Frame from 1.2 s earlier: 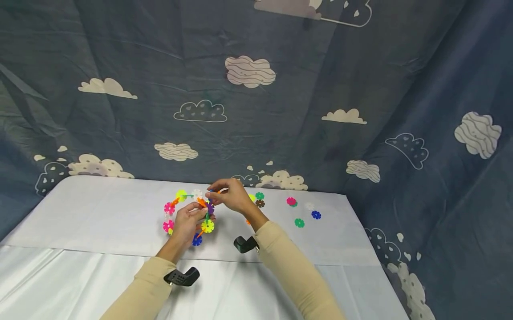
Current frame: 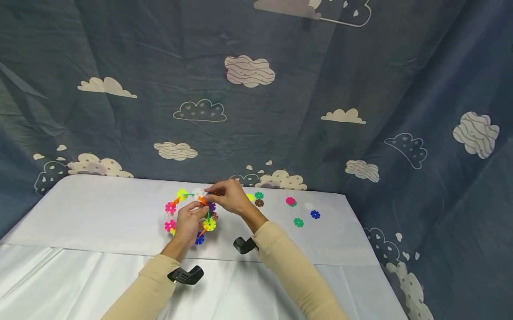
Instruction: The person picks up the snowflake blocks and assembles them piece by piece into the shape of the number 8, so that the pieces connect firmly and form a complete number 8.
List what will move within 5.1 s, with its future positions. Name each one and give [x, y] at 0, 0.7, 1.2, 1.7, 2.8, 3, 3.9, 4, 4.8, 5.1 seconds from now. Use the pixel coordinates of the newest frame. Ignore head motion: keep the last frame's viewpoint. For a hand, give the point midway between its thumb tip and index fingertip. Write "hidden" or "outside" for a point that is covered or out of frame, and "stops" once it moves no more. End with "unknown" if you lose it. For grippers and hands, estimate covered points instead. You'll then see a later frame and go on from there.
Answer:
multicolored snowflake block ring: [191, 217] [175, 200] [182, 207] [185, 209] [187, 211] [187, 211] stops
blue snowflake block: [206, 194] [217, 188] [212, 190] [209, 192] [207, 193] [207, 193] hidden hidden hidden hidden
left hand: [216, 205] [205, 192] [212, 199] [214, 201] [215, 200] [215, 201] [218, 202] stops
right hand: [214, 194] [223, 188] [221, 186] [217, 187] [213, 188] [213, 189] [213, 191] [214, 189] [217, 186] [218, 187]

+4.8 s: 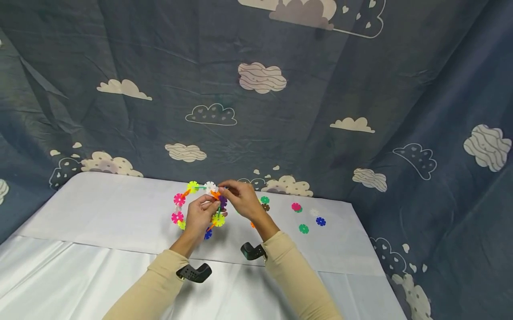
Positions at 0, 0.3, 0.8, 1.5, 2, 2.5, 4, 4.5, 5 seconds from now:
multicolored snowflake block ring: [199, 210] [199, 210] [198, 208] [198, 209] [201, 214] [201, 214] [205, 220] [196, 217] [196, 222]
blue snowflake block: hidden hidden [222, 191] [223, 192] [229, 198] [226, 201] [228, 213] [219, 203] [221, 207]
left hand: [227, 200] [227, 200] [227, 199] [226, 201] [228, 209] [229, 209] [234, 216] [223, 210] [225, 225]
right hand: [226, 188] [227, 189] [229, 186] [230, 190] [238, 196] [235, 199] [237, 211] [230, 207] [230, 212]

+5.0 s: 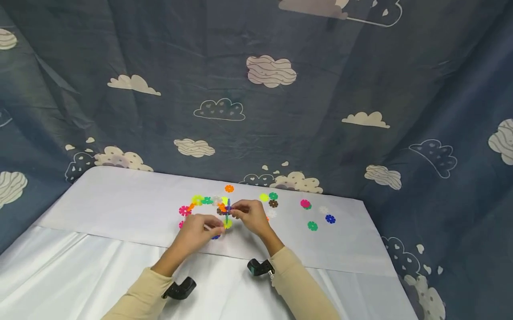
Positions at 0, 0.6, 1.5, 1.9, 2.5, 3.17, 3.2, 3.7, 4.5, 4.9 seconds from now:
brown snowflake block: [220, 212] hidden hidden hidden [221, 198] [219, 200] [219, 200] [221, 201] [224, 198] [222, 196]
left hand: [233, 221] [230, 209] [228, 209] [229, 210] [232, 210] [230, 212] [230, 212] [231, 213] [230, 201] [227, 200]
right hand: [238, 208] [232, 208] [229, 210] [235, 203] [232, 196] [230, 199] [230, 199] [232, 202] [234, 197] [273, 211]

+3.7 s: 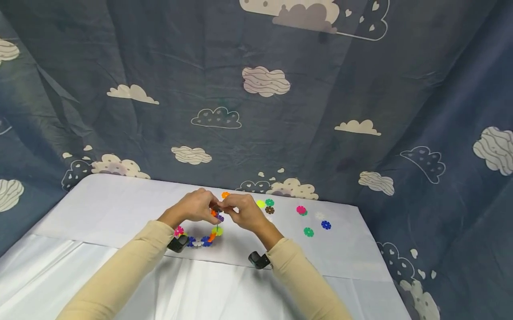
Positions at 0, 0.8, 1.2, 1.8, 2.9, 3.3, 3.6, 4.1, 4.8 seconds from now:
multicolored snowflake block ring: [199, 227] [199, 226] [197, 226] [197, 225] [199, 225] [203, 224] [208, 226] [222, 232] [215, 237]
brown snowflake block: [217, 206] [221, 204] [219, 201] [219, 202] [218, 199] [219, 198] [223, 199] [218, 199] [205, 206]
orange snowflake block: [261, 225] [261, 225] [261, 225] [259, 227] [222, 194] [223, 193] [225, 193] [217, 192] [201, 197]
left hand: [227, 218] [226, 206] [223, 205] [224, 204] [225, 199] [227, 197] [230, 195] [224, 196] [212, 202]
right hand: [228, 207] [230, 202] [269, 217] [265, 225] [231, 190] [232, 189] [233, 186] [222, 187] [221, 189]

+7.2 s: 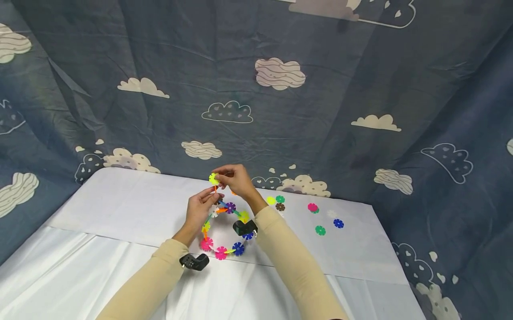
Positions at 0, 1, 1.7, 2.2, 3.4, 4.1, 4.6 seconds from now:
multicolored snowflake block ring: [227, 231] [226, 234] [242, 236] [244, 240] stops
blue snowflake block: [224, 204] [225, 207] [235, 212] [230, 220] stops
brown snowflake block: [219, 199] [220, 202] [228, 209] [223, 219] stops
orange snowflake block: [216, 188] [218, 193] [223, 202] [217, 213] stops
yellow snowflake block: [214, 179] [216, 186] [221, 196] [213, 207] stops
green snowflake block: [254, 209] [254, 209] [254, 209] [254, 209] [220, 197] [217, 200] [217, 201]
left hand: [226, 189] [227, 192] [231, 200] [220, 207] stops
right hand: [222, 175] [224, 182] [229, 192] [253, 200] [228, 192] [223, 195] [223, 195]

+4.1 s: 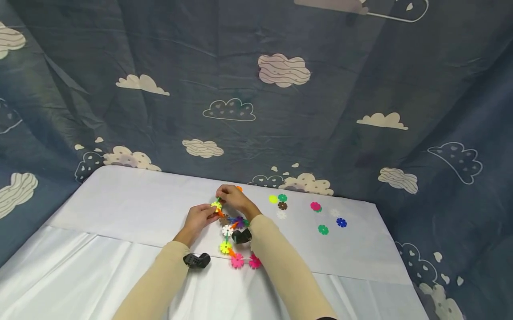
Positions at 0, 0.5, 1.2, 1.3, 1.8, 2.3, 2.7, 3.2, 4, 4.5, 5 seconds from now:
orange snowflake block: [239, 188] [239, 188] [239, 188] [239, 188] [239, 188] [238, 194] [228, 192] [224, 195] [223, 196] [223, 198] [218, 200]
right hand: [225, 194] [225, 194] [226, 196] [227, 194] [245, 187] [244, 192] [236, 189] [233, 191] [230, 193] [261, 198] [287, 213]

